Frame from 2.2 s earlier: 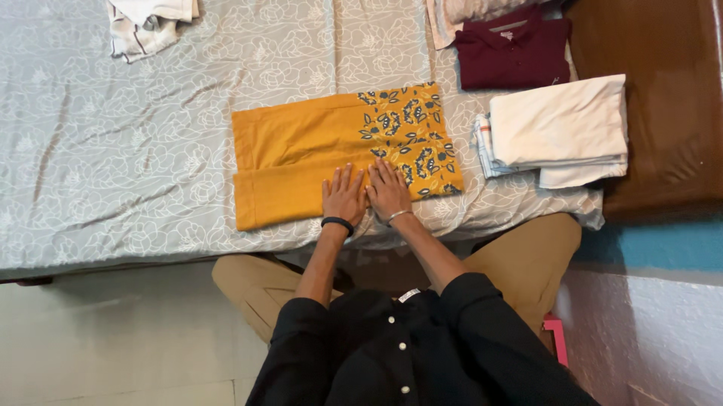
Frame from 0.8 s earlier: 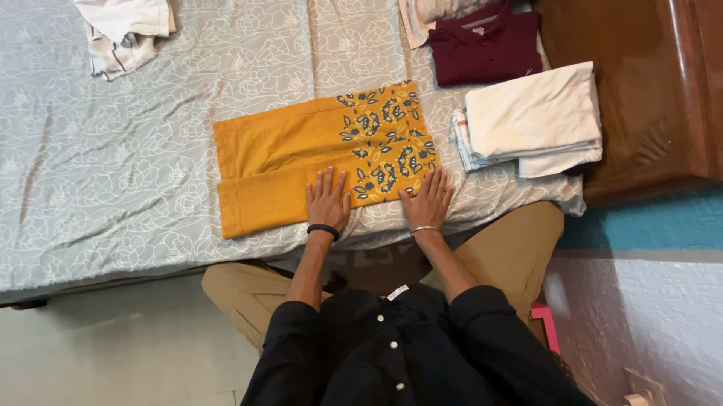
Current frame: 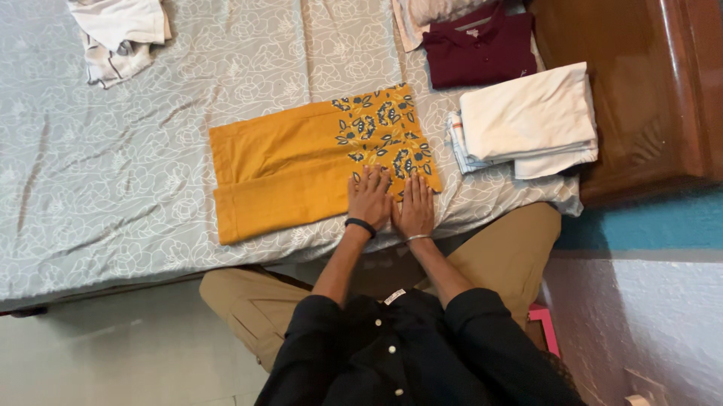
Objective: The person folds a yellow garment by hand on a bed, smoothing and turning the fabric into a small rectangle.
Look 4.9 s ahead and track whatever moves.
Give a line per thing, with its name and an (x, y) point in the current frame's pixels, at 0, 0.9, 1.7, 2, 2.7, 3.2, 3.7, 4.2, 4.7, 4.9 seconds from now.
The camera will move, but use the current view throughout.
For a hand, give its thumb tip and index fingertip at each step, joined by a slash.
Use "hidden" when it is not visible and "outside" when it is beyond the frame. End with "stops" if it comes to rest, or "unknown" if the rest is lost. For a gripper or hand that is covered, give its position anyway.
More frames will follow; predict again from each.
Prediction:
left hand: (390, 195)/(386, 171) (352, 189)/(347, 166) (299, 197)/(290, 174) (277, 202)/(267, 181) (241, 221)/(220, 213) (234, 228)/(219, 226) (215, 230)/(215, 217) (206, 210)/(207, 204) (212, 167)/(210, 164) (217, 159)/(214, 156)
right hand: (393, 197)/(410, 178) (399, 201)/(411, 178) (399, 201)/(411, 178) (399, 201)/(411, 179) (415, 188)/(420, 177) (432, 176)/(445, 181) (437, 176)/(443, 168) (451, 162)/(447, 158) (419, 115)/(428, 115) (418, 111)/(428, 117)

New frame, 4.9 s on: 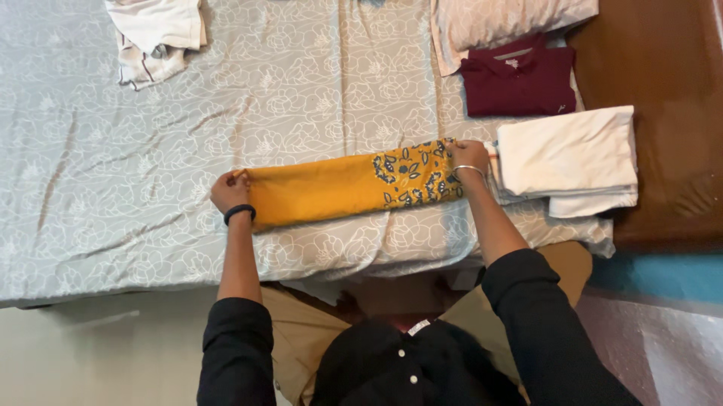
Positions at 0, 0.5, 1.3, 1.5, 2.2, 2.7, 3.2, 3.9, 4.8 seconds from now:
yellow garment with floral print: (355, 185) (348, 185) (353, 202) (351, 209) stops
left hand: (243, 175)/(240, 172) (246, 185)/(227, 176) (247, 219)/(238, 223) (248, 228)/(231, 230) (373, 221)/(366, 196) (371, 221)/(366, 196) (410, 217)/(404, 193) (341, 209)/(340, 186) (267, 224)/(244, 214)
right hand: (446, 144)/(455, 150) (443, 149)/(453, 151) (458, 197)/(462, 202) (459, 210)/(469, 213) (378, 214)/(387, 188) (414, 191)/(432, 166) (422, 203)/(445, 181) (423, 204)/(443, 184) (422, 207)/(442, 186)

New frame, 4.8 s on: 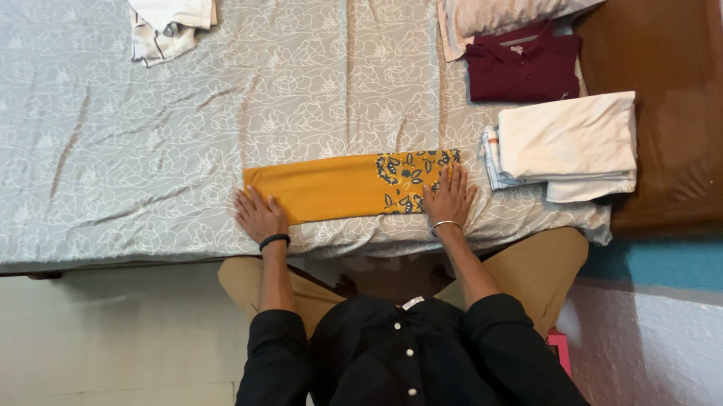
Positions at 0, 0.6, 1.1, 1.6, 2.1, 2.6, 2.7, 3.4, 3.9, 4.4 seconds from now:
yellow garment with floral print: (354, 187) (354, 187) (355, 184) (387, 179) (394, 178) (392, 178) (382, 179) (358, 183) (355, 183) (369, 197)
left hand: (272, 198)/(250, 187) (262, 207)/(235, 208) (260, 193)/(253, 193) (362, 206)/(358, 176) (367, 201)/(351, 167) (332, 189)/(330, 174) (308, 189)/(305, 178) (277, 205)/(248, 210) (252, 204)/(240, 192) (239, 181)/(244, 179)
right hand: (427, 186)/(448, 166) (344, 222)/(354, 193) (320, 223)/(328, 198) (390, 173)/(371, 175) (393, 191)/(396, 195) (356, 180)/(355, 173) (355, 181)/(349, 180) (418, 196)/(418, 208) (454, 196)/(467, 208) (499, 160)/(497, 158)

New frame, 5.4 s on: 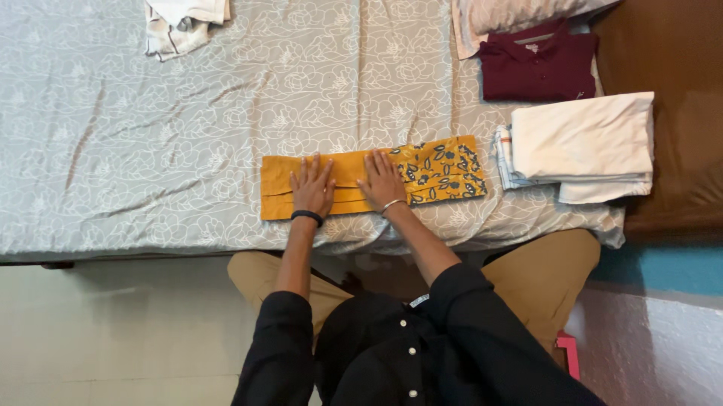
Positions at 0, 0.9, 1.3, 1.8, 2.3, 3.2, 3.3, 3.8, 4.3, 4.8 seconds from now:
yellow garment with floral print: (372, 178) (372, 178) (372, 178) (369, 181) (371, 182) (398, 177) stops
left hand: (331, 182)/(327, 159) (282, 189)/(258, 177) (280, 197)/(253, 188) (273, 191)/(251, 194) (273, 191)/(260, 196) (340, 181)/(331, 175) (352, 185)/(342, 175) (350, 194)/(347, 169) (363, 189)/(352, 163) (366, 190)/(357, 164)
right hand: (359, 181)/(369, 154) (428, 173)/(460, 157) (368, 194)/(390, 168) (318, 213)/(328, 181) (324, 216)/(316, 195) (345, 173)/(330, 178) (364, 167)/(341, 168) (362, 181)/(366, 181) (372, 182)/(380, 186) (375, 186)/(393, 167)

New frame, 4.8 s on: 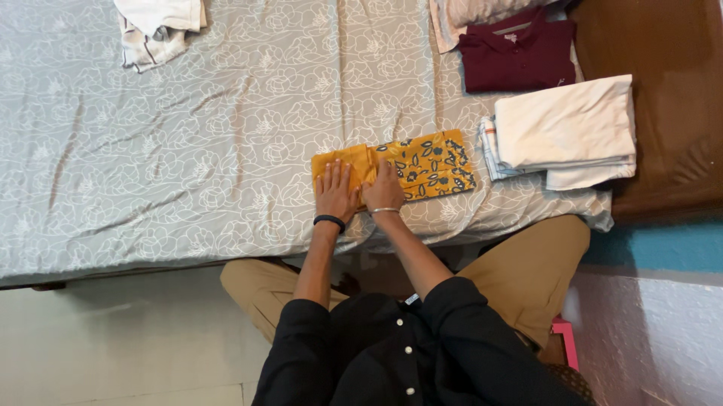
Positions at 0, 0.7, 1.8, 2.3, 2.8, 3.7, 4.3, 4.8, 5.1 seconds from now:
yellow garment with floral print: (393, 171) (393, 171) (419, 170) (424, 160) (429, 161) (396, 178) (371, 183) stops
left hand: (357, 188)/(346, 163) (344, 177)/(317, 157) (369, 171)/(366, 160) (423, 193)/(414, 162) (435, 195)/(427, 164) (370, 196)/(362, 175) (364, 191)/(358, 170) (368, 186)/(362, 162) (367, 187)/(353, 164)
right hand: (366, 184)/(383, 164) (355, 186)/(363, 160) (380, 173)/(375, 186) (449, 174)/(454, 163) (463, 177)/(474, 157) (421, 184)/(430, 169) (391, 185)/(388, 162) (371, 181)/(373, 156) (372, 181)/(379, 155)

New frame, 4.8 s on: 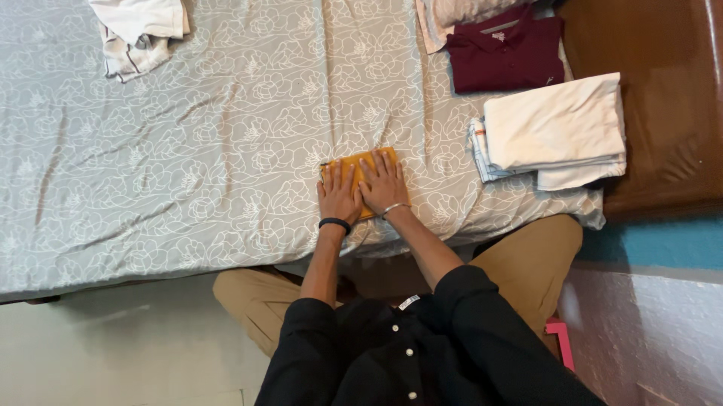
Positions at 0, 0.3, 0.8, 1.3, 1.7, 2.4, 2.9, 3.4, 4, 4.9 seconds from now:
yellow garment with floral print: (361, 184) (361, 184) (361, 184) (366, 183) (393, 167) (553, 112) stops
left hand: (358, 189)/(351, 165) (357, 190)/(342, 168) (351, 205)/(327, 189) (343, 195)/(330, 185) (370, 180)/(357, 166) (519, 143)/(502, 106) (510, 170)/(514, 132) (497, 176)/(501, 134) (434, 208)/(426, 168) (316, 150)/(298, 106)
right hand: (361, 184)/(362, 159) (362, 185)/(368, 158) (373, 197)/(390, 171) (393, 188)/(396, 182) (426, 176)/(428, 161) (614, 123)/(635, 101) (526, 131)/(557, 101) (521, 132)/(552, 105) (448, 186)/(469, 169) (313, 135)/(325, 116)

